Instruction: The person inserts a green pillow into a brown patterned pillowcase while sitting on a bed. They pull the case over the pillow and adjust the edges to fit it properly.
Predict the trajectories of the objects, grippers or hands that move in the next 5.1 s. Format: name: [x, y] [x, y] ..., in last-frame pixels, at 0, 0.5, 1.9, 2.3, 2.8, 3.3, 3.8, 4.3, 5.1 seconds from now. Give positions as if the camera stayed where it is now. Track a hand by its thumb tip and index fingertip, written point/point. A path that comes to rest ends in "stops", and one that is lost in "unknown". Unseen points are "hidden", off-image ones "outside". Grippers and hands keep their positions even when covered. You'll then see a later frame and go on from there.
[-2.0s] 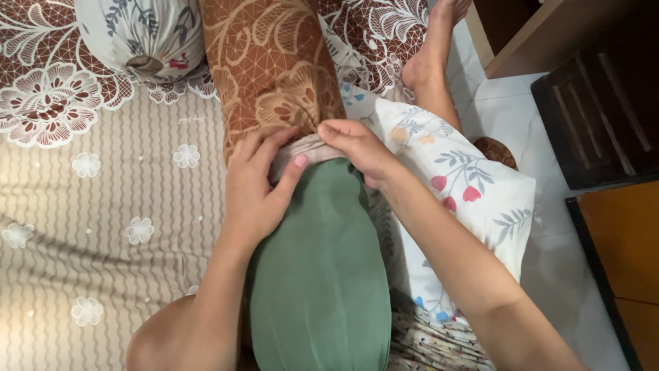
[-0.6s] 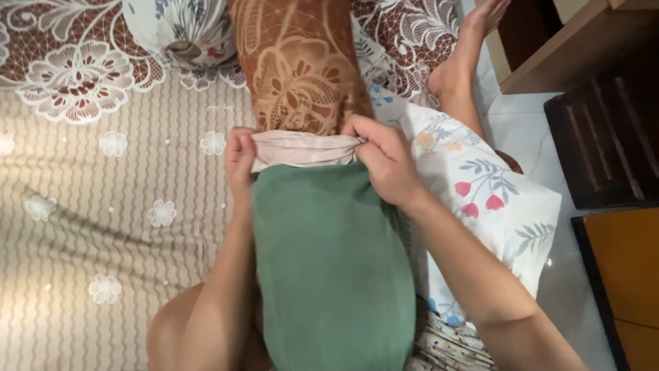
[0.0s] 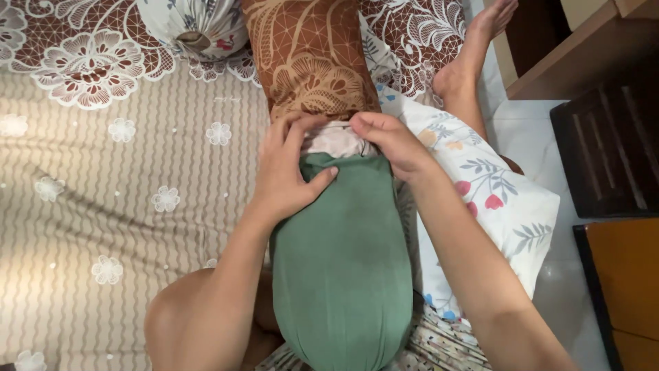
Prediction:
green bolster pillow: [342, 258] [345, 257] [345, 251] [341, 244] [310, 239] [327, 239] [319, 239] [332, 243] [335, 232]
brown patterned pillowcase: [311, 62] [311, 62] [309, 59] [307, 59] [335, 54] [352, 45] [387, 43] [385, 30] [388, 27]
left hand: [337, 175]/[322, 121] [336, 187]/[353, 158] [318, 153]/[315, 126] [310, 142]/[298, 120] [265, 110]/[260, 104] [291, 194]/[280, 122] [316, 157]/[316, 115] [335, 86]/[336, 92] [350, 102]/[341, 81]
right hand: [353, 121]/[350, 129] [360, 119]/[359, 100] [373, 151]/[382, 118] [374, 121]/[371, 115] [358, 129]/[357, 111] [408, 111]/[416, 109] [364, 100]/[370, 90] [355, 113]/[360, 78] [403, 110]/[388, 108]

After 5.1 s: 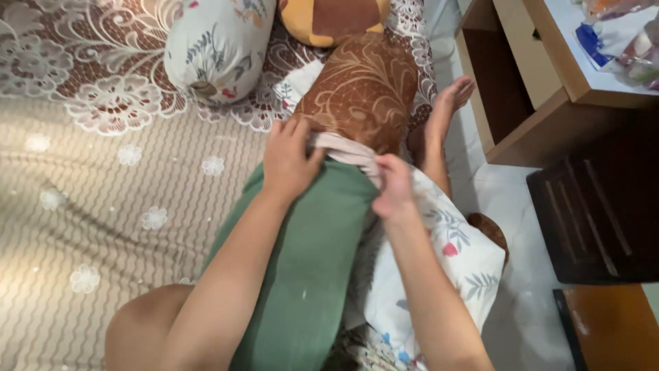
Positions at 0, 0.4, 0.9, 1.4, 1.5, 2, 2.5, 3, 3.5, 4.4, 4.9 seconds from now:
green bolster pillow: [304, 263] [319, 269] [330, 269] [325, 271] [323, 269] [325, 262] [331, 263] [236, 198] [171, 231] [166, 249] [160, 249]
brown patterned pillowcase: [360, 95] [376, 100] [379, 95] [382, 100] [381, 102] [380, 101] [389, 101] [416, 68] [375, 123] [383, 141] [384, 141]
left hand: [324, 150]/[317, 132] [376, 171]/[374, 147] [368, 146]/[361, 146] [345, 174]/[350, 143] [339, 173]/[341, 139] [310, 143]/[310, 141] [344, 156]/[340, 154] [402, 144]/[408, 126] [323, 184]/[335, 158] [288, 202]/[291, 169] [295, 180]/[288, 181]
right hand: [375, 161]/[363, 159] [397, 147]/[380, 144] [378, 168]/[394, 155] [395, 165]/[394, 153] [393, 166]/[393, 153] [374, 179]/[381, 155] [377, 158]/[379, 148] [412, 160]/[417, 150] [323, 199]/[326, 184] [326, 202]/[317, 193] [302, 202]/[311, 181]

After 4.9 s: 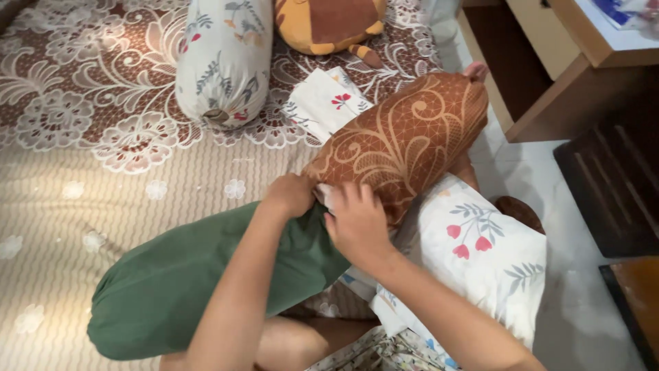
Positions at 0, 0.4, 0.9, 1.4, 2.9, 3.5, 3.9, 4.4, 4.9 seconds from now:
green bolster pillow: [196, 278] [237, 275] [262, 309] [295, 331] [308, 332] [301, 340] [301, 334] [298, 337] [300, 329]
brown patterned pillowcase: [399, 142] [404, 150] [405, 157] [403, 175] [409, 159] [411, 161] [408, 154] [408, 154] [401, 151]
left hand: [314, 192]/[308, 193] [310, 207]/[300, 194] [308, 229]/[286, 248] [325, 288]/[304, 248] [335, 219]/[332, 201] [332, 199]/[333, 201] [344, 205]/[338, 190] [328, 194]/[335, 182] [324, 203]/[325, 183]
right hand: [325, 215]/[332, 194] [331, 216]/[331, 201] [347, 224]/[346, 219] [338, 249]/[322, 241] [352, 195]/[345, 203] [348, 232]/[362, 217] [361, 191]/[357, 200] [352, 224]/[363, 197] [373, 213]/[374, 204]

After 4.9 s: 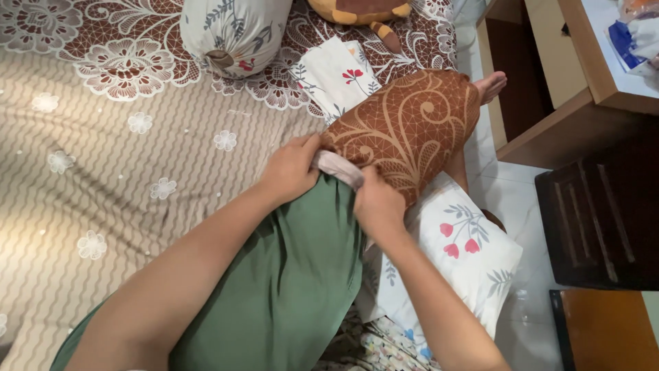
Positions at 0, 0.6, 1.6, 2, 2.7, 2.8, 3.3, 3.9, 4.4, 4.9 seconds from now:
green bolster pillow: [268, 289] [274, 295] [274, 276] [289, 301] [300, 291] [302, 290] [275, 312] [269, 286] [271, 282] [271, 277]
brown patterned pillowcase: [404, 132] [397, 130] [396, 119] [394, 116] [404, 123] [383, 120] [333, 125] [309, 116] [302, 116] [299, 111]
left hand: [316, 169]/[321, 149] [364, 204]/[362, 186] [335, 172]/[339, 159] [365, 269]/[367, 193] [280, 234]/[304, 231] [263, 255]/[287, 257] [352, 232]/[353, 207] [307, 166]/[319, 146] [303, 176]/[317, 154] [296, 171]/[309, 154]
right hand: [362, 190]/[365, 181] [384, 178]/[373, 170] [372, 176]/[369, 167] [405, 160]/[398, 164] [386, 170]/[408, 180] [382, 168]/[401, 177] [347, 181]/[349, 177] [329, 210]/[344, 197] [341, 198]/[337, 189] [330, 182]/[334, 164]

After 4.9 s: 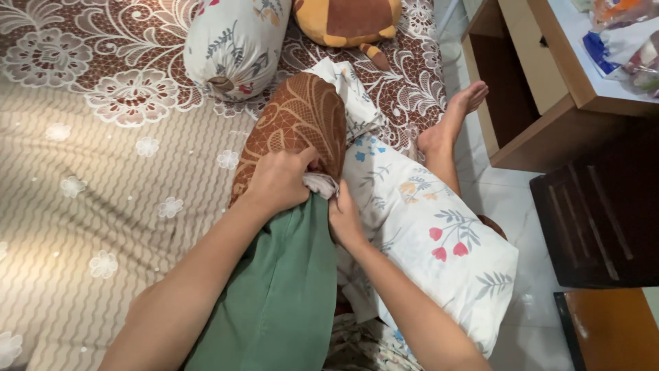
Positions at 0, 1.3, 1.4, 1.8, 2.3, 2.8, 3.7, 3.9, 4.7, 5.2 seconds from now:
green bolster pillow: [276, 289] [272, 293] [273, 294] [276, 290] [279, 289] [279, 294] [266, 295] [251, 318] [261, 314] [256, 308]
brown patterned pillowcase: [297, 129] [322, 133] [326, 135] [326, 131] [325, 131] [325, 139] [321, 142] [275, 135] [301, 136] [299, 135]
left hand: [296, 184]/[307, 168] [266, 194]/[287, 180] [270, 193]/[290, 181] [270, 175]/[278, 158] [260, 236]/[262, 182] [259, 228]/[258, 213] [256, 168]/[261, 163] [323, 207]/[317, 212] [289, 161]/[283, 160] [277, 238]/[260, 192]
right hand: [329, 194]/[332, 177] [327, 220]/[328, 189] [316, 218]/[317, 185] [311, 177]/[311, 170] [320, 160]/[321, 164] [323, 176]/[323, 180] [350, 187]/[339, 190] [337, 195]/[334, 197] [291, 216]/[296, 205] [298, 200]/[290, 190]

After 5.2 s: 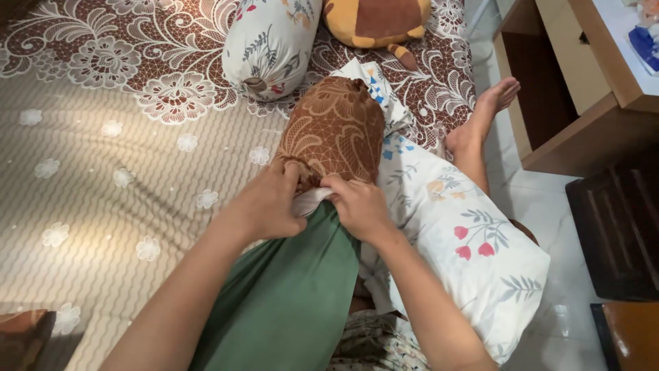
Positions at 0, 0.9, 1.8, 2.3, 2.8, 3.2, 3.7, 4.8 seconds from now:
green bolster pillow: [286, 294] [295, 289] [292, 293] [293, 291] [301, 292] [300, 291] [300, 289] [282, 287]
brown patterned pillowcase: [332, 132] [352, 127] [359, 128] [357, 127] [366, 130] [366, 129] [358, 127] [334, 129]
left hand: [308, 229]/[293, 185] [320, 188]/[322, 171] [300, 208]/[314, 180] [315, 181]/[316, 170] [341, 192]/[337, 178] [328, 184]/[324, 172] [327, 163]/[327, 169] [300, 184]/[307, 151]
right hand: [328, 194]/[320, 184] [332, 198]/[337, 174] [347, 177]/[357, 197] [326, 189]/[329, 168] [367, 164]/[363, 172] [347, 179]/[356, 172] [339, 183]/[339, 167] [329, 204]/[339, 179]

